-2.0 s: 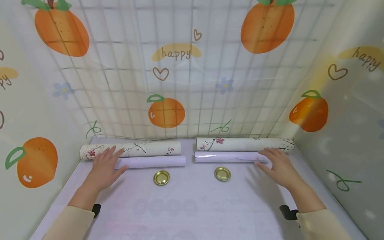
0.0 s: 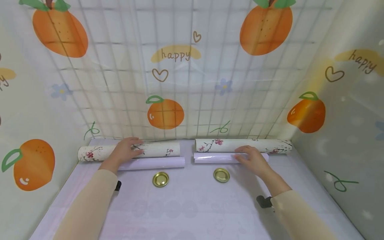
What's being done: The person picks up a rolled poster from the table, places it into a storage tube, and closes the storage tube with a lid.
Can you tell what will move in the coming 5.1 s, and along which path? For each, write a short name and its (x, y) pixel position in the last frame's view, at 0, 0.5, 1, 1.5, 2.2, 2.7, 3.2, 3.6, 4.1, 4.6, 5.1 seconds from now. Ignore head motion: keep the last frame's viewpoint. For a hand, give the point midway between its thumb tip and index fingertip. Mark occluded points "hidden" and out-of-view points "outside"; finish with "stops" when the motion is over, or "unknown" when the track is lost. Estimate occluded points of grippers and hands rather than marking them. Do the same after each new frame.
white floral storage tube: (130, 151) (129, 151) (129, 151) (132, 151) (134, 153) (130, 151) (124, 148) (125, 152) (126, 157) (130, 160) (134, 161)
rolled lavender poster: (231, 158) (231, 158) (231, 158) (231, 158) (231, 160) (236, 161) (241, 156) (240, 153) (235, 152) (229, 157) (223, 157)
left hand: (158, 145) (158, 146) (159, 147) (161, 148) (165, 149) (160, 145) (155, 144) (157, 150) (159, 155) (161, 158) (164, 160)
right hand: (245, 152) (243, 154) (241, 154) (239, 155) (240, 158) (244, 159) (247, 156) (248, 151) (242, 152) (236, 155) (232, 156)

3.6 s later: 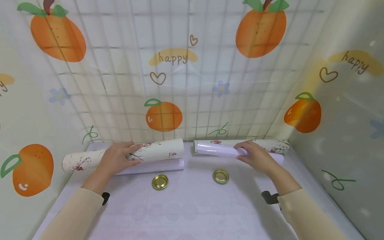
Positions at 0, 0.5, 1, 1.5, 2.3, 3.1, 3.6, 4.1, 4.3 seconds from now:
white floral storage tube: (124, 155) (125, 160) (129, 163) (133, 164) stops
rolled lavender poster: (238, 153) (234, 153) (228, 157) (221, 158) (209, 160) (208, 159) (207, 159) (205, 160) (200, 160)
left hand: (156, 152) (158, 158) (160, 160) (163, 162) stops
right hand: (246, 152) (241, 153) (235, 156) (230, 157) (220, 158) (246, 151) (249, 154) (245, 155) (240, 155)

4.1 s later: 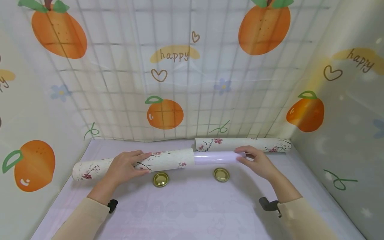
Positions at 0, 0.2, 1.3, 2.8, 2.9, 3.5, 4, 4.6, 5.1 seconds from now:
white floral storage tube: (134, 164) (135, 164) (139, 166) (142, 168) (142, 167) (142, 168) (140, 169) stops
rolled lavender poster: (206, 158) (201, 158) (183, 162) (163, 165) (162, 165) hidden hidden hidden hidden
left hand: (164, 161) (166, 162) (170, 163) (171, 165) (171, 165) (171, 166) stops
right hand: (246, 154) (242, 153) (226, 157) (218, 160) (217, 161) (217, 160) (227, 162) (232, 166) (230, 169)

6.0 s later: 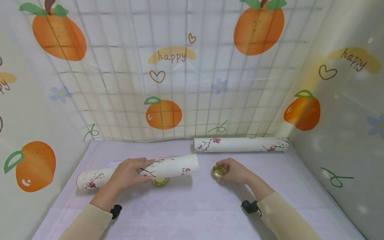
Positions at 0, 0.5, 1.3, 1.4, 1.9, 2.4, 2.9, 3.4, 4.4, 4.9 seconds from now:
round gold lid: (219, 171) (223, 163) (217, 159) (215, 159) (209, 159) (206, 159) (205, 162) stops
right hand: (228, 171) (231, 163) (225, 157) (224, 157) (220, 158) (217, 158) stops

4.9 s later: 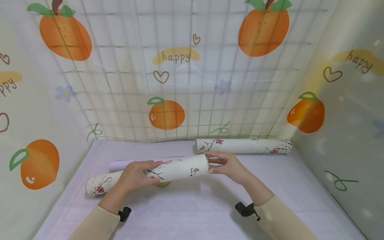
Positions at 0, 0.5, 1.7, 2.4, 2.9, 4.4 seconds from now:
white floral storage tube: (148, 175) (147, 175) (145, 176) (145, 177) (146, 174) (137, 151)
left hand: (175, 170) (175, 169) (174, 171) (174, 172) (175, 170) (168, 148)
right hand: (218, 161) (217, 160) (215, 162) (216, 163) (217, 162) (243, 143)

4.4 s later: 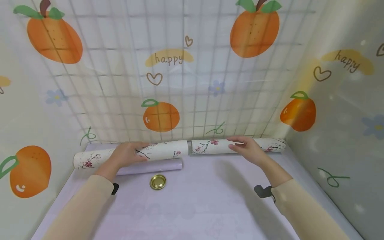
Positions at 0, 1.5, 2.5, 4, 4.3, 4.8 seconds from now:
white floral storage tube: (239, 146) (239, 146) (238, 146) (239, 150) (241, 152) (243, 158)
left hand: (163, 150) (165, 149) (165, 158) (164, 165) stops
right hand: (238, 143) (240, 140) (234, 143) (232, 146) (233, 149) (236, 154)

